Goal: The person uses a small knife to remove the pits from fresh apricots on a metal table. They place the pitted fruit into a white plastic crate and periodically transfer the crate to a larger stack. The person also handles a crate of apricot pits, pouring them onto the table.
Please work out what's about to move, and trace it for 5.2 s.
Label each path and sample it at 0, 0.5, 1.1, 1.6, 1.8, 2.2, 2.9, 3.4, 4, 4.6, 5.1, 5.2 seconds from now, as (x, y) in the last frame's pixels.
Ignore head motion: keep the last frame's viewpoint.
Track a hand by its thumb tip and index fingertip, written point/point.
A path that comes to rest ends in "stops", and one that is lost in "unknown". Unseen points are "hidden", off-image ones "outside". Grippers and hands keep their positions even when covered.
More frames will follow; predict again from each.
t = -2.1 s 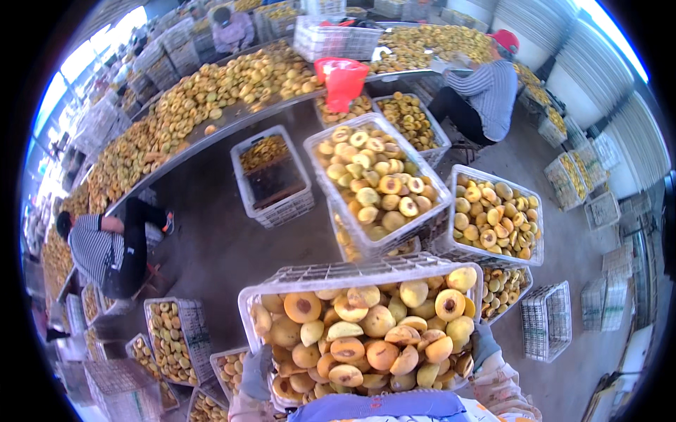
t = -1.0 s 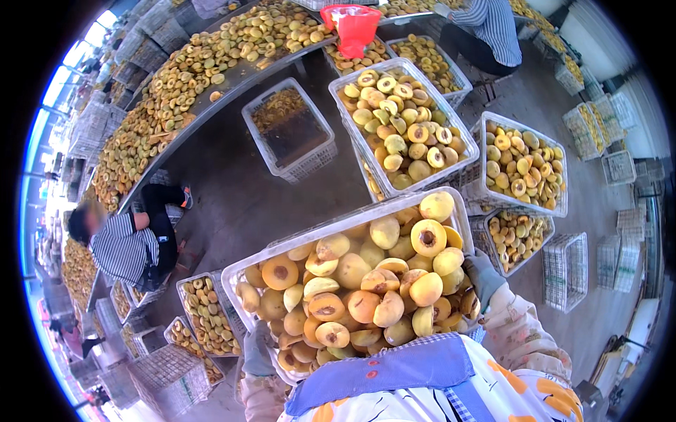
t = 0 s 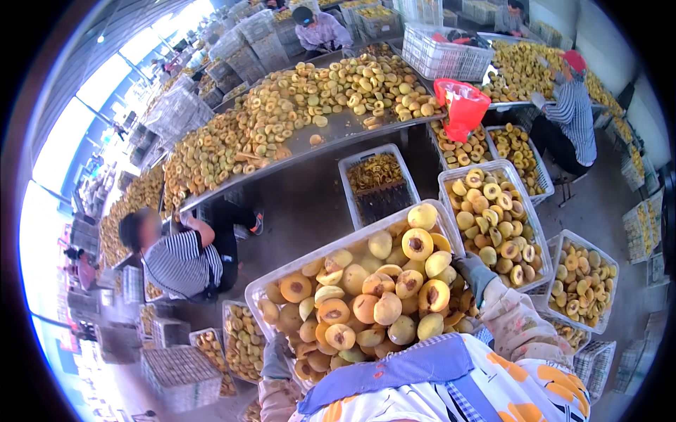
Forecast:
white plastic crate: (359, 295) (363, 204) (321, 155) (299, 149) (296, 145) (302, 158) (303, 147) (309, 119) (318, 120) (313, 112) (309, 108) (314, 114)
left hand: (279, 334)/(284, 339) (282, 217)/(284, 222) (269, 148)/(269, 155) (244, 153)/(247, 163) (243, 157)/(246, 166) (239, 164)/(243, 172) (252, 145)/(250, 153) (262, 122)/(268, 127) (265, 124)/(265, 126) (262, 115)/(267, 116) (257, 114)/(266, 118) (257, 134)/(265, 138)
right hand: (448, 256)/(451, 254) (453, 192)/(455, 193) (378, 147)/(383, 149) (362, 142)/(365, 146) (356, 128)/(355, 135) (375, 151)/(368, 154) (364, 142)/(359, 146) (361, 116)/(357, 120) (361, 133)/(357, 134) (352, 135)/(347, 135) (351, 108)/(349, 115) (357, 108)/(354, 118)

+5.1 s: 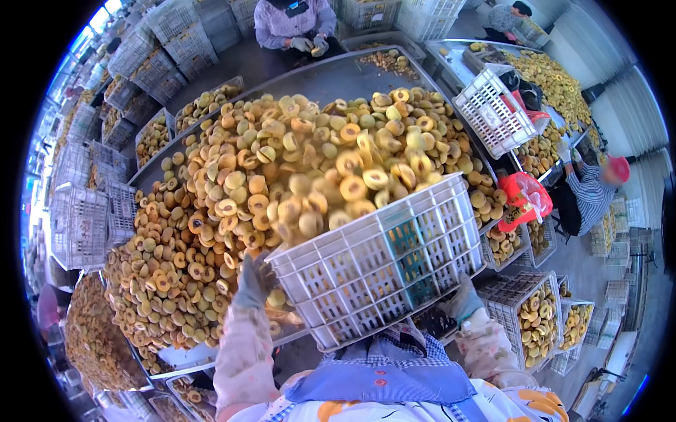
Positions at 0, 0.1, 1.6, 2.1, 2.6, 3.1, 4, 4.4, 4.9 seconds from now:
white plastic crate: (376, 258) (377, 260) (346, 201) (369, 217) (363, 219) (350, 195) (365, 190) (357, 180) (350, 166)
left hand: (252, 257)/(269, 256) (266, 290)/(277, 287) (245, 139)/(243, 148) (261, 202)/(243, 195) (313, 301)/(324, 293) (297, 289)/(306, 281) (357, 286)/(340, 267) (357, 278)/(343, 262) (322, 262)/(304, 248)
right hand: (461, 274)/(445, 271) (467, 272)/(449, 271) (413, 74)/(415, 81) (451, 154)/(462, 147) (457, 157)/(457, 155) (436, 117)/(439, 114) (457, 95)/(453, 96) (474, 92)/(472, 90) (488, 199)/(486, 189)

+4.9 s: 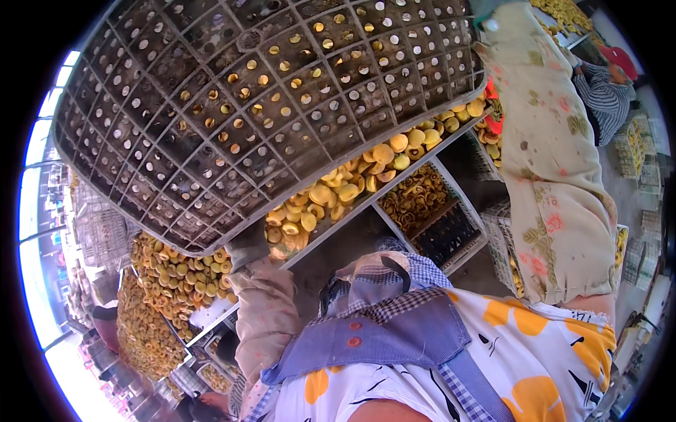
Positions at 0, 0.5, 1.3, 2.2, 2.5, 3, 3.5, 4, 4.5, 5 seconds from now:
white plastic crate: (264, 95) (316, 169) (356, 272) (344, 305) (341, 293) (338, 255) (340, 266) (338, 248) stops
apricot half: (360, 253) (360, 253) (360, 253) (360, 253) (360, 253) (360, 253) (377, 244) (402, 203) hidden hidden
left hand: (238, 197)/(229, 187) (285, 290)/(296, 281) (327, 332)/(342, 319) (361, 344)/(361, 338) (365, 340)/(362, 335) (357, 301)/(365, 298) (362, 301)/(366, 301) (406, 254)/(404, 253) (350, 148)/(331, 137) (343, 150)/(332, 139)
right hand: (368, 68)/(373, 58) (297, 106)/(304, 86) (351, 327)/(342, 324) (310, 283)/(308, 272) (322, 288)/(327, 277) (379, 289)/(376, 286) (397, 250)/(395, 240) (416, 262)/(406, 246) (413, 174)/(411, 168) (407, 160)/(405, 157)

